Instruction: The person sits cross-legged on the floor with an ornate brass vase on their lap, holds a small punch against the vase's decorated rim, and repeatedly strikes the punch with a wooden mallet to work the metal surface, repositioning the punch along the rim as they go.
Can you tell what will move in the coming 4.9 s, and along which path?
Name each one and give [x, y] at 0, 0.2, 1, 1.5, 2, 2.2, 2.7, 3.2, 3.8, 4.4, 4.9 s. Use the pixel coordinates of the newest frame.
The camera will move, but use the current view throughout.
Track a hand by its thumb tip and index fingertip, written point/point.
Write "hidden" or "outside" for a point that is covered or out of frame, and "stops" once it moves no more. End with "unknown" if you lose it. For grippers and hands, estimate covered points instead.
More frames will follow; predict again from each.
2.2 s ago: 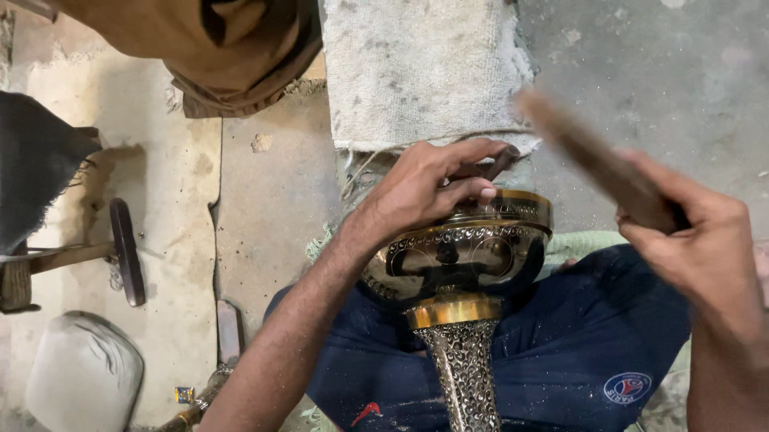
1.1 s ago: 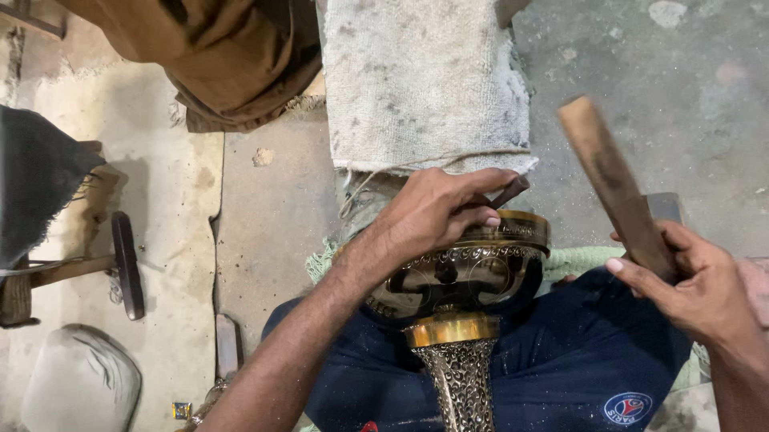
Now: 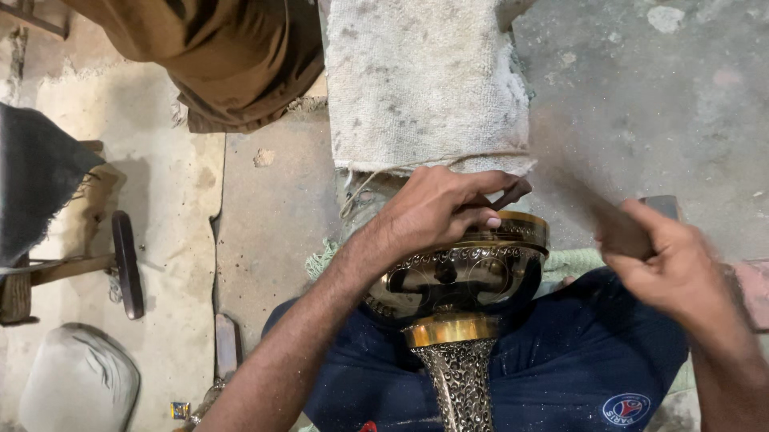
wooden mallet stick: [595, 210] [569, 196] [676, 146] [661, 154] [578, 190] [587, 190] [610, 192] [602, 182] [585, 193] [602, 186] [587, 201]
left hand: [502, 221]/[517, 183] [500, 224]/[516, 185] [502, 221]/[517, 179] [507, 218]/[518, 178] [506, 216]/[515, 187] [509, 216]/[521, 185] [505, 219]/[518, 187] [512, 217]/[529, 178] stops
right hand: [599, 246]/[606, 233] [592, 248]/[598, 235] [605, 234]/[614, 225] [588, 243]/[599, 230] [590, 252]/[595, 236] [591, 247]/[597, 235] [597, 243]/[608, 234] [596, 253]/[608, 231] [601, 256]/[613, 203] [605, 252]/[617, 204] [614, 256]/[622, 209]

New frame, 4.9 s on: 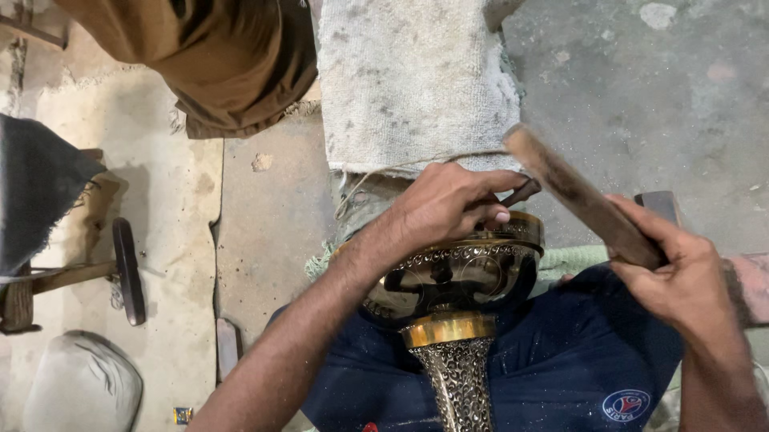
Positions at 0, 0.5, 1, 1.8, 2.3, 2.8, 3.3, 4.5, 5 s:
wooden mallet stick: [584, 198] [596, 191] [591, 189] [589, 191] [611, 185] [593, 194] [710, 216] [614, 196] [637, 186]
left hand: [510, 217]/[524, 182] [514, 212]/[529, 175] [517, 210]/[523, 172] [512, 212]/[521, 179] [515, 213]/[524, 179] [516, 200]/[528, 175] [515, 215]/[535, 177] [518, 221]/[536, 184] [518, 221]/[538, 186]
right hand: [612, 253]/[619, 206] [609, 257]/[617, 197] [598, 249]/[611, 194] [597, 251]/[608, 201] [606, 247]/[617, 201] [613, 256]/[622, 208] [623, 274]/[633, 258] [588, 256]/[598, 239] [585, 254]/[593, 228]

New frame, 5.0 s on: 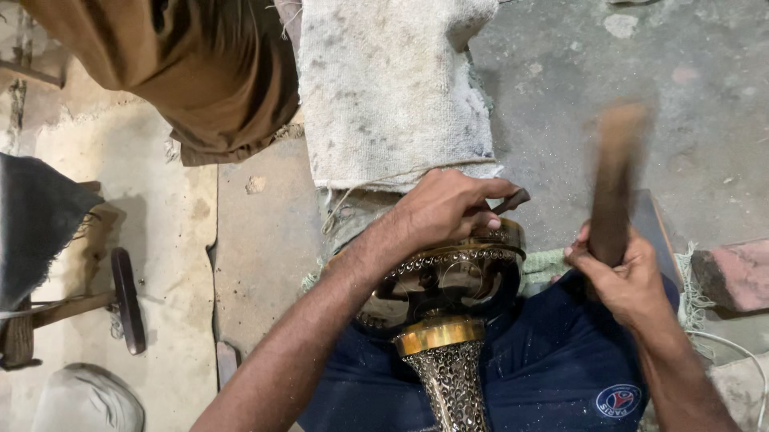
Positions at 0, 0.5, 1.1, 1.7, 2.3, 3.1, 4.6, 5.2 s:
ornate brass vase: [436, 305] [436, 306] [435, 306] [435, 306] [434, 305] [437, 306] [447, 292] [449, 295]
wooden mallet stick: [615, 186] [624, 183] [565, 198] [575, 200] [605, 190] [575, 215] [589, 316] [580, 363]
small metal punch: [508, 203] [507, 200] [510, 198] [510, 202] [510, 203] [434, 131] [321, 275] [317, 288]
left hand: [503, 226]/[519, 192] [500, 223]/[514, 189] [506, 219]/[514, 186] [506, 224]/[516, 191] [502, 225]/[514, 193] [441, 154]/[452, 124] [339, 236]/[345, 251] [340, 245]/[351, 257]
right hand: [572, 255]/[578, 229] [579, 243]/[587, 227] [566, 259]/[580, 215] [572, 263]/[578, 215] [579, 263]/[588, 208] [560, 281]/[567, 237] [555, 368]/[560, 312] [535, 406]/[530, 352]

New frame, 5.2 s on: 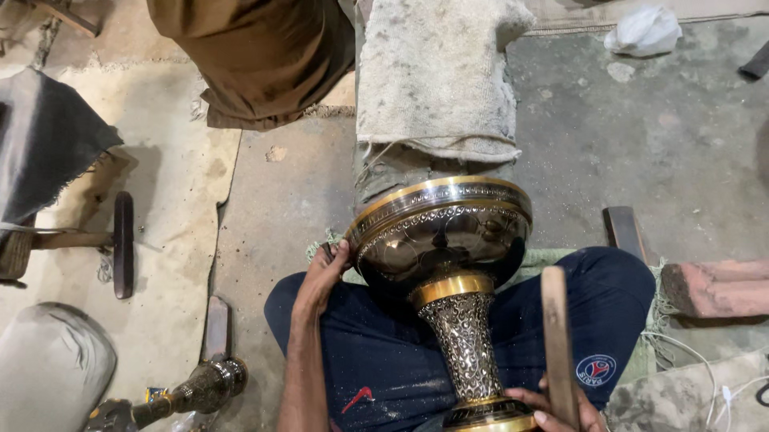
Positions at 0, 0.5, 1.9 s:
wooden mallet stick: [559, 354] [551, 352] [657, 212]
small metal punch: [328, 252] [323, 237] [355, 189]
left hand: [360, 212]/[361, 233] [353, 200]/[352, 223] [385, 182]/[377, 150]
right hand: [513, 390]/[514, 343] [512, 393]/[502, 343] [623, 280]/[640, 235]

